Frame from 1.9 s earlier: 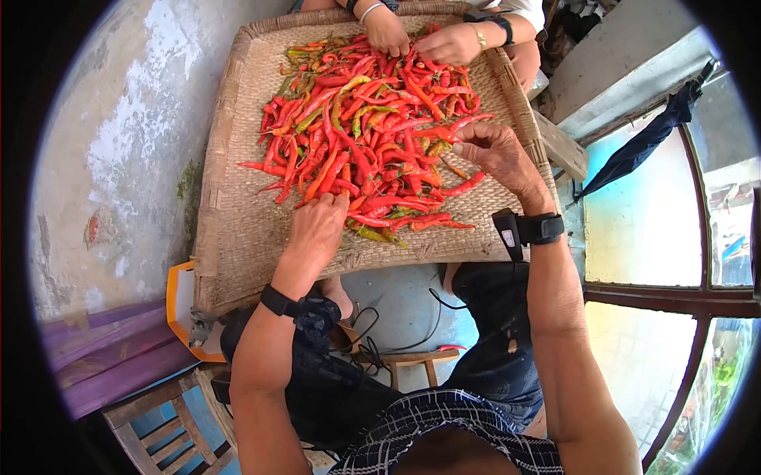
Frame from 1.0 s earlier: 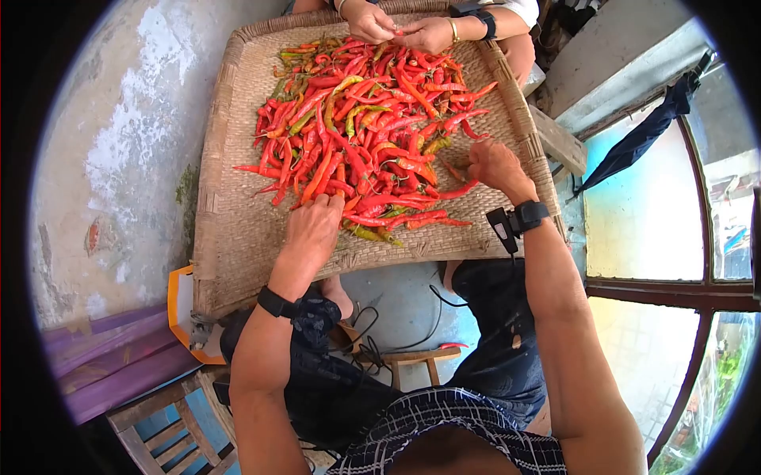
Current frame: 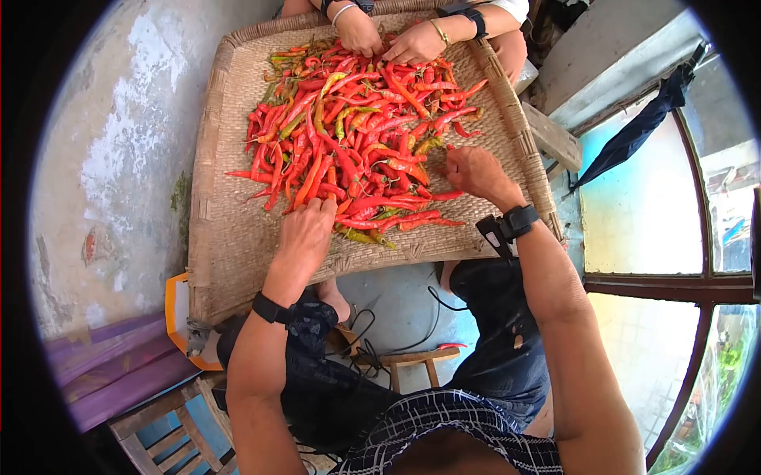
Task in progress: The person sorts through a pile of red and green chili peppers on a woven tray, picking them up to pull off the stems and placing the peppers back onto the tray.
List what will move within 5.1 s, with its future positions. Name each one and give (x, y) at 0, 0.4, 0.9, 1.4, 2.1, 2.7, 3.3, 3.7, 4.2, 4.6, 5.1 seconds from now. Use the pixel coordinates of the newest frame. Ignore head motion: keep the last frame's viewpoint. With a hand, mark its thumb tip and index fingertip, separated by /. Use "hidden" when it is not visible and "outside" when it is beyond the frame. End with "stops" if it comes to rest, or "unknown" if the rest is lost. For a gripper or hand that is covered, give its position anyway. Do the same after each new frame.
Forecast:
pile of red and green chili peppers: (357, 137) (357, 137) (349, 135) (325, 145) (341, 130) stops
curved red chili pepper: (447, 196) (447, 196) (447, 196) (447, 196) (416, 159) hidden hidden hidden hidden hidden hidden
slender green chili pepper: hidden hidden hidden hidden (350, 223) (350, 223) (379, 217) (382, 215) (417, 134) stops
curved yellow-green chili pepper: hidden hidden hidden hidden hidden (369, 180) (369, 180) (369, 180) (369, 180) (371, 191) (375, 194)
left hand: (322, 218)/(324, 212) (322, 218)/(324, 211) (298, 197)/(299, 165) (276, 207)/(271, 163) (343, 237)/(346, 224) (356, 227)/(357, 213) (366, 225)/(366, 213) (360, 229)/(362, 210) (355, 227)/(358, 217) (351, 231)/(352, 224) (355, 229)/(356, 223)
right hand: (453, 174)/(457, 170) (439, 151)/(435, 125) (339, 196)/(323, 157) (425, 123)/(427, 94) (419, 186)/(422, 179) (452, 195)/(450, 176) (396, 213)/(388, 192) (409, 192)/(408, 186) (399, 163)/(397, 146) (396, 185)/(389, 171) (389, 183)/(386, 166)

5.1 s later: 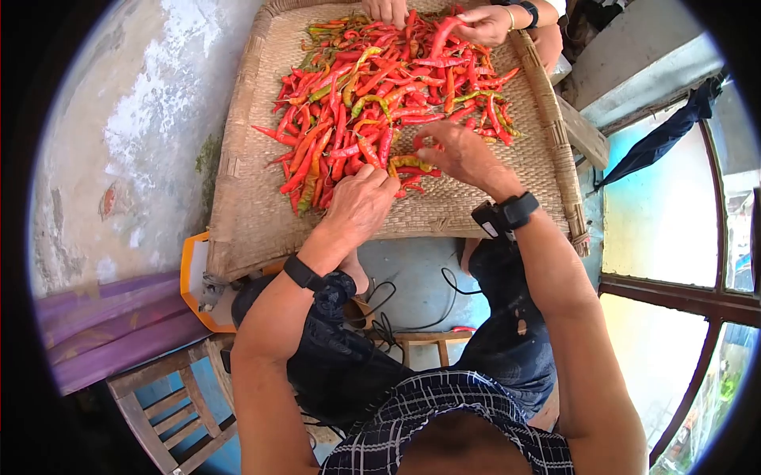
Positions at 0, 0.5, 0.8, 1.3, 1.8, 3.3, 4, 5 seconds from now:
curved yellow-green chili pepper: (410, 163) (428, 145) (455, 138) (491, 80) stops
left hand: (387, 196)/(388, 190) (386, 197)/(384, 194) (385, 199)/(385, 193) (386, 200)/(386, 194) (386, 200)/(389, 190) (384, 200)/(390, 191) (383, 199)/(385, 193) (379, 209)/(386, 200)
right hand: (424, 154)/(422, 137) (450, 153)/(431, 126) (459, 157)/(437, 138) (498, 100)/(502, 89) (442, 171)/(448, 163) (429, 196)/(426, 186) (419, 199)/(422, 188) (403, 161)/(399, 157)

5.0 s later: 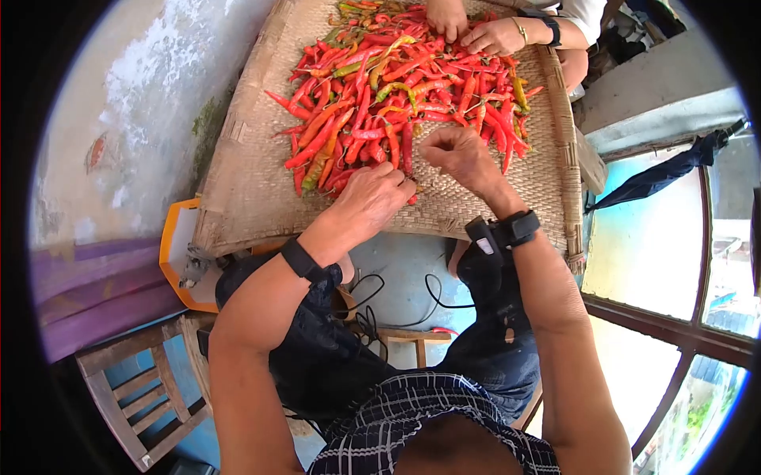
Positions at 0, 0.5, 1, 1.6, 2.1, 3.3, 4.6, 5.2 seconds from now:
olive-yellow chili pepper: hidden hidden hidden (455, 162) (479, 102) (479, 111) stops
straight red chili pepper: hidden hidden hidden hidden hidden hidden (406, 147) (435, 148)
right hand: (423, 155)/(419, 150) (414, 151)/(422, 148) (402, 152)/(399, 130) (448, 161)/(444, 154) (478, 114)/(484, 92) (434, 163)/(432, 156) (486, 120)/(494, 100) (470, 151)/(466, 142)

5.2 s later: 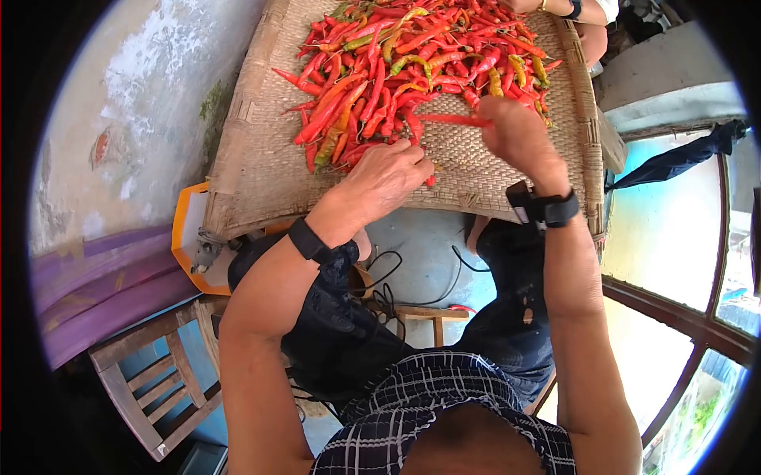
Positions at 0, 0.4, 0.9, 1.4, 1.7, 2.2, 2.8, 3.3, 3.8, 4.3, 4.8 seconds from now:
short red chili pepper: hidden hidden hidden (510, 112) (566, 61) hidden hidden hidden hidden hidden hidden
wrinkled light green chili pepper: hidden hidden hidden hidden hidden hidden hidden hidden hidden (394, 113) (407, 137)
left hand: (408, 176)/(415, 172) (413, 177)/(420, 172) (410, 181)/(416, 175) (410, 164)/(415, 158) (413, 169)/(417, 165) (410, 166)/(418, 156) (415, 152)/(421, 140) (418, 148)/(414, 138) (425, 156)/(422, 140) (403, 115)/(409, 106) (413, 97)/(423, 89)
right hand: (490, 124)/(486, 115) (423, 126)/(432, 119) (483, 95)/(488, 98) (513, 126)/(506, 124) (558, 84)/(543, 77) (480, 182)/(489, 175) (496, 118)/(499, 93) (521, 95)/(522, 87) (437, 151)/(442, 143) (518, 90)/(530, 65) (402, 133)/(398, 120)

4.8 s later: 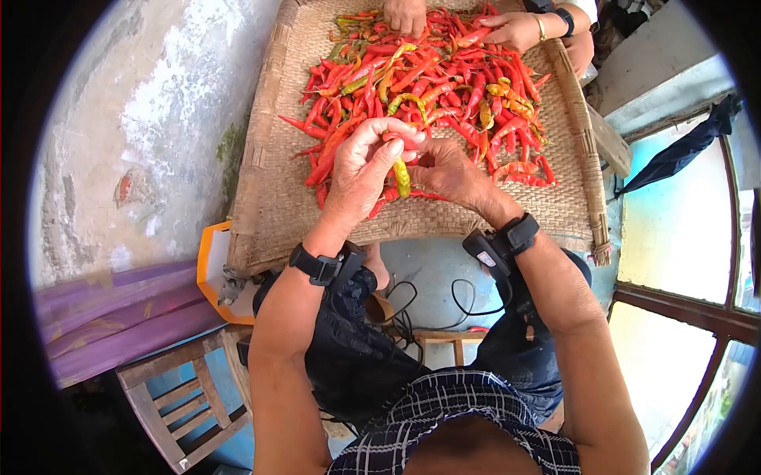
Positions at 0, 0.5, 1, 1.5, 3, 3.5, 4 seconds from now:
wrinkled light green chili pepper: (402, 176) (375, 162) (396, 175) (493, 74) stops
left hand: (401, 140)/(410, 131) (364, 128)/(367, 108) (393, 137)/(401, 119) (417, 188)/(409, 158) (421, 182)/(414, 161) (411, 166)/(410, 150) (412, 162)/(415, 140)
right hand: (399, 171)/(395, 159) (476, 95)/(473, 94) (402, 187)/(404, 185) (506, 81)/(493, 89) (458, 165)/(450, 146) (524, 102)/(535, 85) (440, 156)/(437, 148)

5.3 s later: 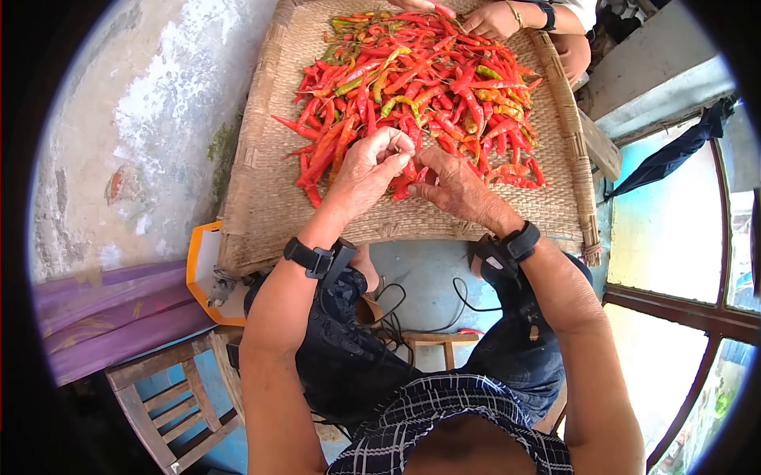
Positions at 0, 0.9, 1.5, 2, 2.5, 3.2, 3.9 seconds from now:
slim orange chili pepper: hidden hidden (323, 165) (364, 137) (367, 137) (387, 151) (395, 161)
left hand: (408, 156)/(408, 151) (388, 136)/(383, 122) (393, 185)/(407, 173) (381, 138)/(376, 132) (381, 138)/(380, 130) (405, 156)/(401, 152) (406, 169)/(403, 161)
right hand: (415, 186)/(416, 173) (427, 162)/(431, 173) (443, 160)/(452, 136) (456, 147)/(460, 139) (500, 93)/(493, 100) (475, 160)/(476, 152) (448, 163)/(446, 158)

